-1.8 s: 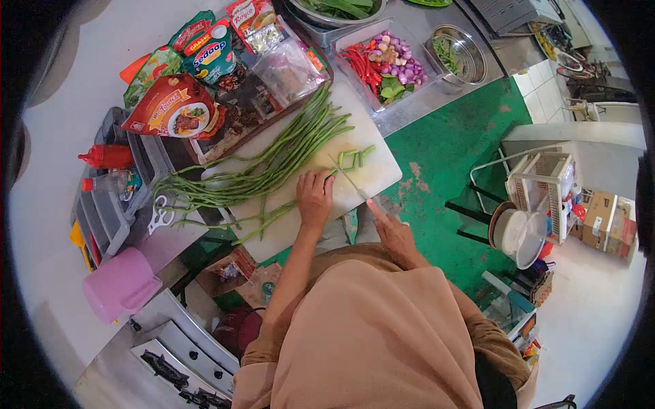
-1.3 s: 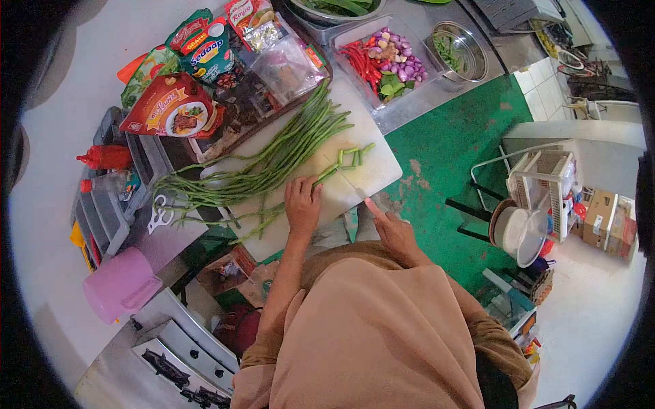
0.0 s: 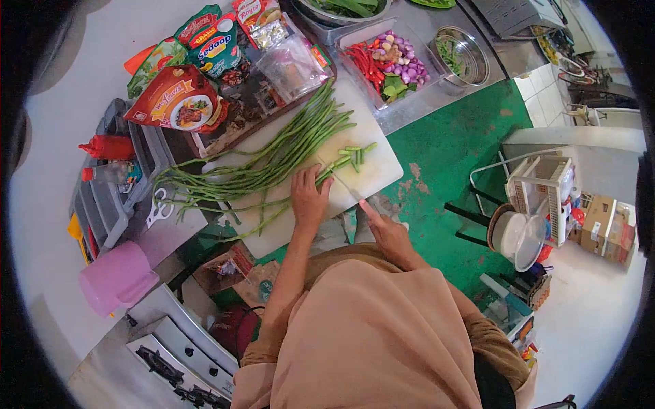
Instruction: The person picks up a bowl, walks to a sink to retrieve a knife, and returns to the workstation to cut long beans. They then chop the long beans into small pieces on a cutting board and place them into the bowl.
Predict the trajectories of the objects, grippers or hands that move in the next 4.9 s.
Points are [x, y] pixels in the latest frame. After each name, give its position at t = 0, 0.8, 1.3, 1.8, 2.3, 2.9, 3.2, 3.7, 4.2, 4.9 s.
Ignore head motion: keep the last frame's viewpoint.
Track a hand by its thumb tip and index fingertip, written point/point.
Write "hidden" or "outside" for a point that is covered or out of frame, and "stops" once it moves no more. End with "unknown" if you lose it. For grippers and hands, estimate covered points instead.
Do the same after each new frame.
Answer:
grey kitchen knife: [353, 193] [346, 195] [347, 192] [347, 195] [342, 199] [347, 197] [346, 196] [341, 202] [346, 195] [338, 204]
few long bean strands: [289, 201] [285, 209] [289, 206] [279, 213] [280, 213] [284, 212] [276, 218] [276, 220] [279, 216] [270, 220]
left hand: [328, 179]/[319, 168] [319, 187]/[315, 183] [325, 180]/[320, 175] [311, 190]/[308, 187] [312, 192]/[311, 188] [321, 184]/[312, 175] [313, 193]/[305, 185] [309, 192]/[305, 186] [318, 187]/[312, 181] [303, 198]/[299, 192]
right hand: [371, 225]/[364, 200] [369, 230]/[357, 201] [368, 224]/[361, 201] [367, 227]/[358, 203] [367, 232]/[353, 204] [369, 228]/[359, 202] [367, 228]/[356, 203] [368, 236]/[353, 210] [367, 227]/[357, 202] [361, 235]/[349, 211]

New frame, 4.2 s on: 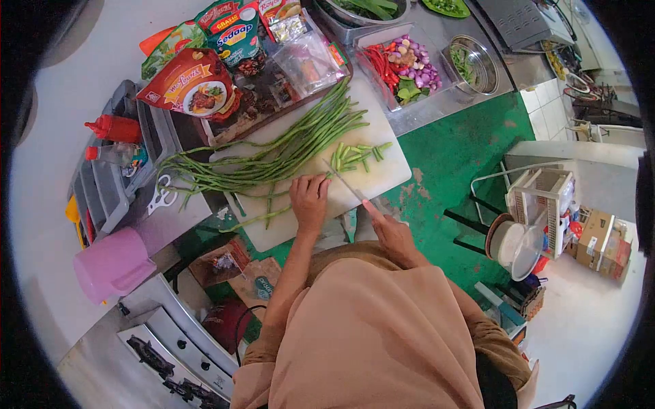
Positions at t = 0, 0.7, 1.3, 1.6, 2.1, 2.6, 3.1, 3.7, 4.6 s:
grey kitchen knife: [355, 192] [346, 201] [343, 198] [349, 196] [349, 201] [340, 204] [349, 197] [348, 204] [350, 194]
few long bean strands: [287, 210] [277, 213] [276, 214] [278, 213] [273, 214] [272, 213] [279, 211] [273, 215] [280, 211]
left hand: [328, 182]/[322, 177] [312, 193]/[309, 186] [313, 193]/[309, 186] [318, 190]/[313, 184] [310, 197]/[304, 190] [307, 196]/[304, 192] [317, 192]/[313, 187] [309, 200]/[305, 192] [322, 188]/[317, 182]
right hand: [374, 225]/[366, 201] [368, 233]/[358, 209] [366, 229]/[353, 203] [372, 229]/[363, 204] [369, 232]/[359, 207] [368, 237]/[350, 211] [372, 229]/[360, 206] [370, 235]/[358, 211] [372, 227]/[362, 203]

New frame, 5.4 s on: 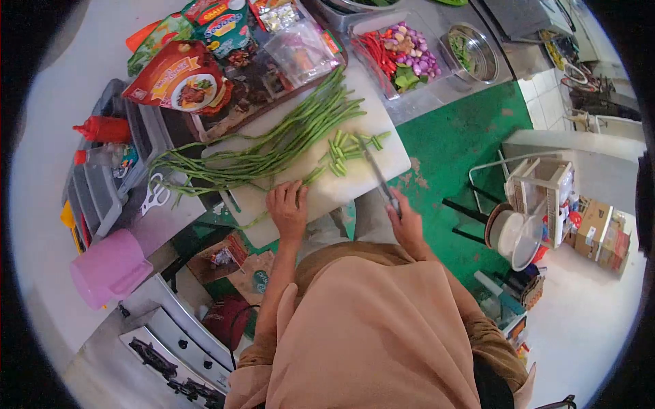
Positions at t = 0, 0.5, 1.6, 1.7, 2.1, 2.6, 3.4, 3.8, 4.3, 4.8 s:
grey kitchen knife: [381, 181] [353, 193] [315, 192] [316, 191] [321, 192] stops
pile of chopped long bean pieces: [351, 149] [351, 149] [351, 149] [351, 149] [344, 153] [349, 148] [365, 123] [483, 71] [463, 51] [463, 51]
small handful of chopped long bean pieces: hidden hidden hidden hidden hidden hidden [362, 143] [362, 143] [362, 143] [349, 148]
left hand: [304, 189]/[299, 182] [311, 183]/[305, 175] [271, 183]/[263, 179] stops
right hand: [388, 208]/[393, 187] [366, 223]/[367, 198] [333, 208]/[334, 195] [333, 205]/[334, 188] [332, 179]/[333, 136] [336, 155]/[341, 141] [354, 122]/[357, 111] [488, 54]/[484, 56] [472, 57]/[471, 51] [342, 165]/[342, 139]

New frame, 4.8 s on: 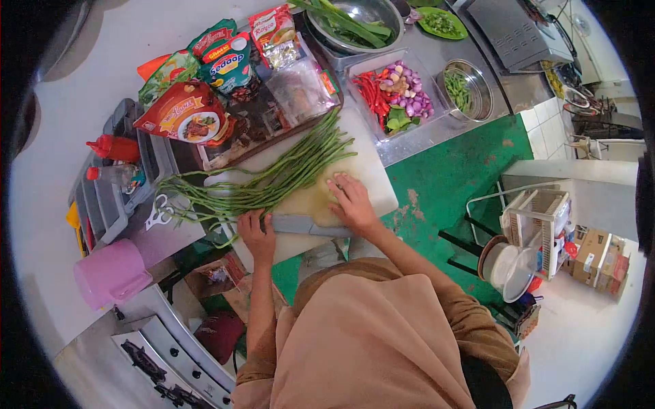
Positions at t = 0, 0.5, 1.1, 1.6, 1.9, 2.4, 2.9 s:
small handful of chopped long bean pieces: [338, 189] [339, 181] [462, 129] [461, 94] stops
right hand: [331, 205]/[331, 181] [334, 186]/[340, 183] [470, 108]/[464, 109] [486, 86]/[483, 85] [362, 171]/[356, 163] [326, 193]/[321, 186] [481, 89]/[489, 83]

